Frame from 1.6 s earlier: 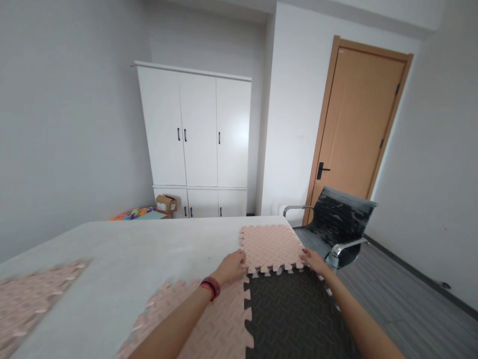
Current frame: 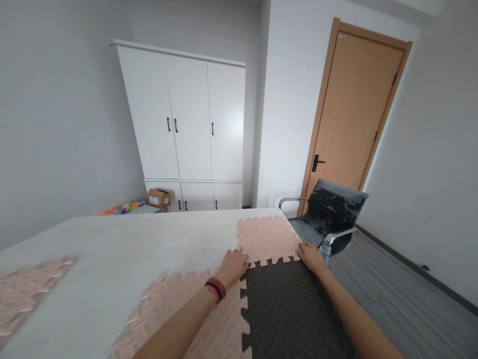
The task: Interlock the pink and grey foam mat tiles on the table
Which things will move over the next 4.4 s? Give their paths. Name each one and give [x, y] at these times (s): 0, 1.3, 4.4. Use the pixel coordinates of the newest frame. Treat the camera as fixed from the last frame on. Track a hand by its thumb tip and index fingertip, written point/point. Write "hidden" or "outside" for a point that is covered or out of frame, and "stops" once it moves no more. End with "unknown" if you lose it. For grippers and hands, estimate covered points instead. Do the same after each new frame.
left hand: [249, 264]/[244, 261] [267, 272]/[266, 268] unknown
right hand: [298, 250]/[300, 245] [291, 272]/[283, 261] [283, 267]/[284, 253]

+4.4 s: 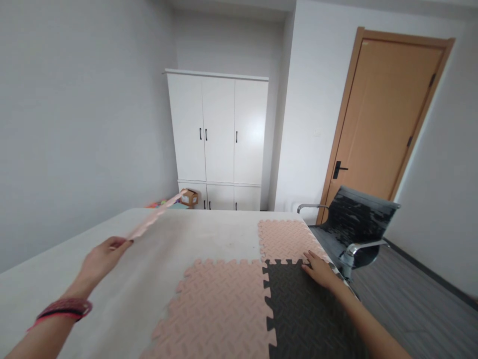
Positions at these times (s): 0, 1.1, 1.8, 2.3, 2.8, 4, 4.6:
right hand: [304, 265]/[304, 253] [265, 260]/[262, 256] [260, 270]/[255, 263] [240, 275]/[240, 265] [239, 275]/[243, 260] [254, 250]/[260, 249] [254, 240]/[258, 237]

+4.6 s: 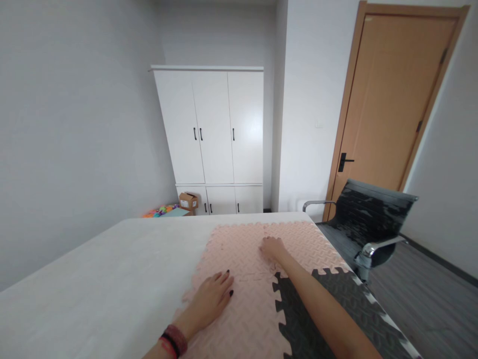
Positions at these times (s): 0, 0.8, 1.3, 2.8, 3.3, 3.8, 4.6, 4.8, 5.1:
left hand: [230, 293]/[235, 281] [228, 285]/[234, 284] [225, 285]/[234, 282] [206, 263]/[203, 261] [208, 267]/[205, 265] [213, 268]/[208, 266] [275, 287]/[274, 281] [269, 287]/[269, 274] outside
right hand: [260, 250]/[265, 245] [261, 236]/[264, 233] [260, 233]/[262, 227] [340, 261]/[340, 255] [338, 263]/[336, 255] [338, 262]/[337, 255] [278, 278]/[271, 269] [289, 287]/[283, 269] outside/[419, 354]

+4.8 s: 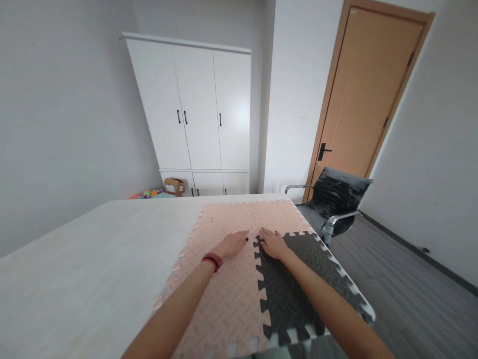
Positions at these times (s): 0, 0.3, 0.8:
left hand: [249, 242]/[249, 234] [200, 297]/[206, 283] [249, 345]/[256, 320]
right hand: [264, 242]/[261, 232] [347, 276]/[343, 271] [369, 309]/[369, 308]

